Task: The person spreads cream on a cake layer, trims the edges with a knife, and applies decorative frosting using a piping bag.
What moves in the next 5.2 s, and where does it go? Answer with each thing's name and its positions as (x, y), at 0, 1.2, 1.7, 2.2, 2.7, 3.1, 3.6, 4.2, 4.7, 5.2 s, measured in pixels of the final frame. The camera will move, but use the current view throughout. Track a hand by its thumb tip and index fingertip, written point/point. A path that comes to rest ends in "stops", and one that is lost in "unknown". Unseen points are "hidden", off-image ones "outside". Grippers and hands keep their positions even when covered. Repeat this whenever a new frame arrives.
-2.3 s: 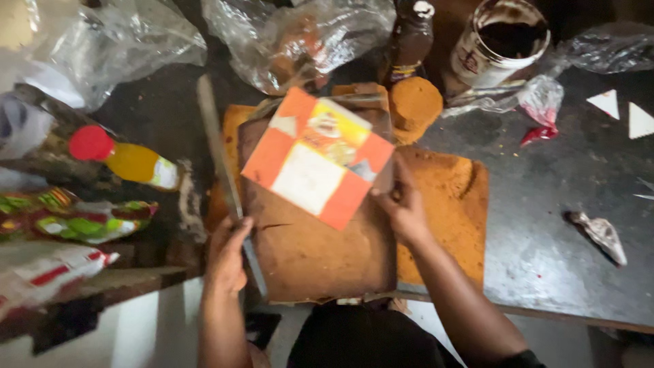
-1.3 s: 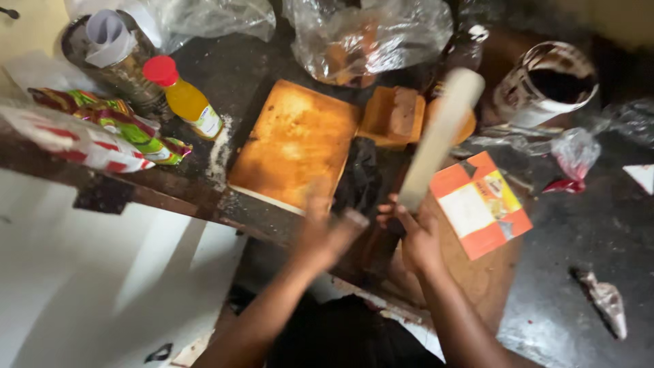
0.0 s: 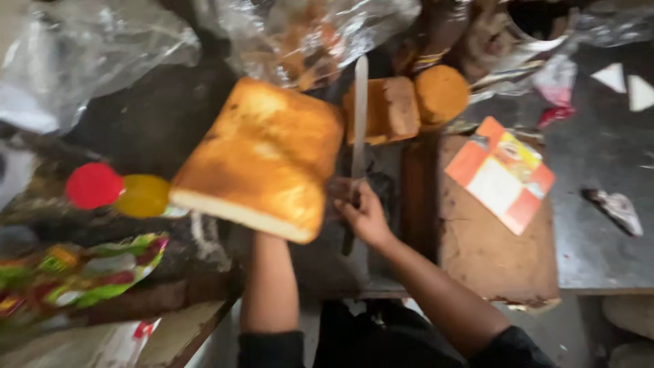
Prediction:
golden sponge cake layer: (261, 158) (533, 326) outside outside outside outside outside outside stops
large black-handled palette knife: (357, 153) outside outside outside outside outside outside outside outside outside
left hand: (240, 192)/(257, 178) (552, 302)/(556, 305) outside/(650, 342) outside outside outside outside outside outside outside
right hand: (337, 205)/(338, 186) outside outside outside outside outside outside outside outside outside

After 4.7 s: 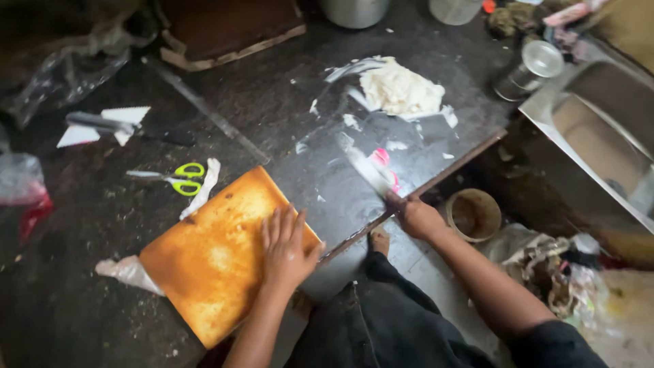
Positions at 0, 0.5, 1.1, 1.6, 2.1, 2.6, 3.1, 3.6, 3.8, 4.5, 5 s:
large black-handled palette knife: (386, 192) (438, 102) (410, 130) (422, 124) (381, 151) (411, 145) (395, 180) (381, 153) (411, 140) (360, 165) (400, 148)
left hand: (321, 243)/(300, 208) (278, 167)/(274, 148) (271, 196)/(255, 182) (268, 231)/(237, 224) (276, 229)/(246, 221) (314, 193)/(301, 177) (254, 154)/(222, 143) (258, 226)/(225, 215) (256, 225)/(223, 213) (258, 221)/(226, 210) (259, 218)/(226, 206)
right hand: (401, 212)/(390, 192) (437, 119)/(437, 102) (437, 143)/(418, 134) (429, 140)/(427, 133) (395, 158)/(394, 153) (438, 160)/(415, 147) (412, 208)/(408, 182) (395, 174)/(379, 153) (435, 155)/(416, 145) (372, 180)/(363, 157) (418, 167)/(405, 151)

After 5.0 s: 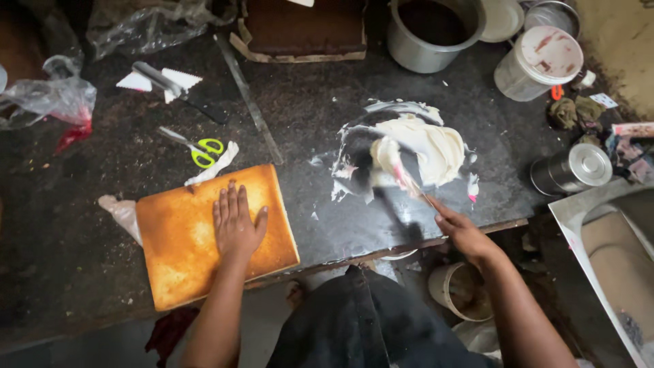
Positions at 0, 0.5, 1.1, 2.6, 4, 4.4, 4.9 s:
golden sponge cake layer: (213, 235) (213, 235) (213, 235) (213, 235) (213, 235) (206, 237) (189, 249)
large black-handled palette knife: (421, 194) (475, 149) (455, 172) (409, 187) stops
long steel cake blade: (248, 98) (248, 98) (248, 98) (248, 98) (200, 140) (239, 171) (235, 182)
pale pink piping bag: (122, 215) (122, 215) (122, 215) (112, 230) (111, 156) (73, 146) (73, 146)
left hand: (265, 209)/(240, 187) (263, 202)/(241, 182) (267, 144)/(262, 140) (119, 236)/(76, 245) (118, 173)/(96, 151) (139, 211)/(98, 193) (118, 308)/(85, 304)
right hand: (432, 218)/(425, 199) (466, 176)/(464, 168) (455, 190)/(449, 178) (283, 173)/(285, 159) (208, 202)/(209, 188) (265, 217)/(268, 213) (250, 231)/(246, 224)

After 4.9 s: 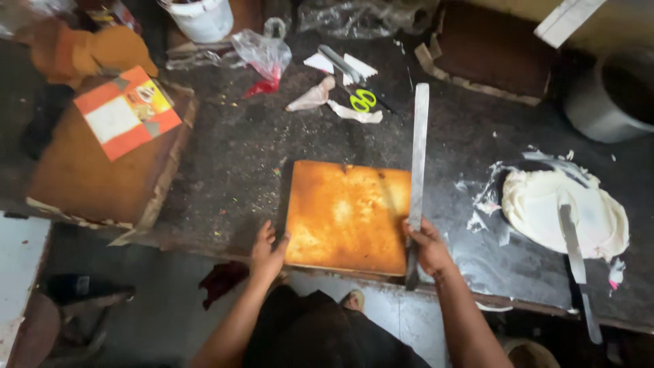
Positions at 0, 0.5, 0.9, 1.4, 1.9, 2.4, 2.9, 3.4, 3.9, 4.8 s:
golden sponge cake layer: (347, 217) (308, 215) (306, 216) (301, 219) (312, 221) stops
long steel cake blade: (417, 184) (389, 178) (441, 245) (411, 263) (330, 230) (318, 231) (319, 232) (317, 232) (319, 234) (321, 238)
left hand: (291, 235)/(267, 218) (274, 190)/(246, 165) (309, 317)/(329, 281) (332, 289)/(334, 249) (305, 240)/(304, 205) (302, 240)/(303, 206) stops
right hand: (407, 231)/(404, 223) (372, 221)/(372, 212) (390, 292)/(395, 284) (382, 298)/(393, 283) (317, 267)/(332, 235) (303, 262)/(315, 232) (303, 263)/(316, 232) (303, 264)/(315, 235) (306, 268)/(318, 236) (309, 269)/(318, 236)

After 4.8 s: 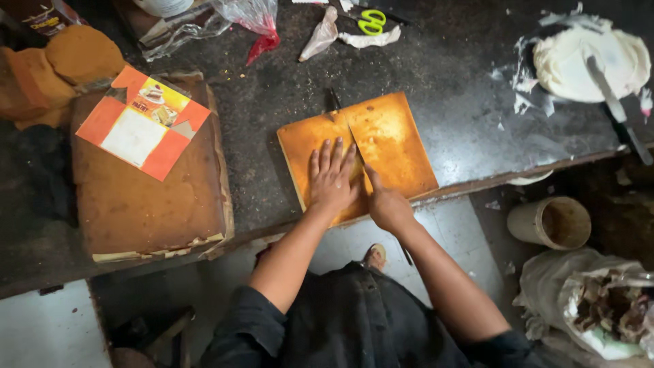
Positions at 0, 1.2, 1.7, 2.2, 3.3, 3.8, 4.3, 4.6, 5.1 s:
golden sponge cake layer: (360, 156) (360, 156) (360, 156) (415, 159) (397, 159) (399, 132) (429, 125) (429, 135) (429, 135)
plain golden sponge cake half: hidden hidden (263, 116) (250, 113) stops
long steel cake blade: (368, 174) (390, 241) (358, 188) (490, 197) (495, 89) (504, 161) (562, 135) (632, 139) (592, 135)
left hand: (358, 181)/(352, 145) (365, 183)/(354, 150) (292, 183)/(292, 137) (395, 130)/(380, 98) (365, 190)/(340, 182) (352, 131)/(335, 125) (439, 106)/(411, 94) (437, 115)/(410, 110) (433, 117)/(408, 111)
right hand: (378, 202)/(373, 170) (394, 268)/(392, 240) (376, 231)/(378, 197) (473, 232)/(477, 224) (478, 139)/(479, 139) (502, 174)/(491, 168) (566, 140)/(567, 119) (625, 153)/(640, 132) (592, 137)/(597, 117)

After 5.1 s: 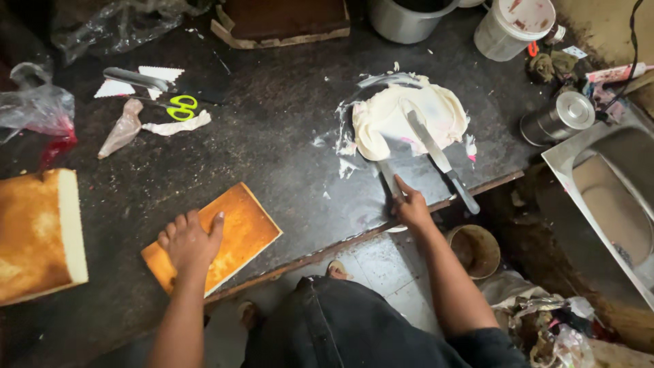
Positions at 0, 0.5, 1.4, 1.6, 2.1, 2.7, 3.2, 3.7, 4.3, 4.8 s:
golden sponge cake layer: (220, 238) (206, 255) (207, 245) (207, 245) (207, 245) (207, 245) (207, 245) (207, 245) (211, 235) (226, 221)
long steel cake blade: (396, 194) (329, 221) (218, 290) (246, 260) (201, 305) (248, 254) (252, 247) (253, 304) (248, 204) (367, 215)
left hand: (219, 218)/(194, 215) (137, 279)/(149, 275) (128, 306)/(162, 287) (127, 310)/(163, 289) (125, 306)/(164, 288) (135, 300)/(170, 285) (138, 304)/(170, 290) (131, 301)/(170, 285) (164, 292)/(180, 282) (150, 265)/(148, 257)
right hand: (395, 198)/(397, 175) (335, 235)/(331, 214) (235, 302)/(222, 283) (250, 285)/(236, 267) (215, 319)/(204, 295) (258, 269)/(250, 249) (261, 260)/(253, 243) (237, 298)/(225, 279) (235, 197)/(238, 188) (362, 227)/(363, 213)

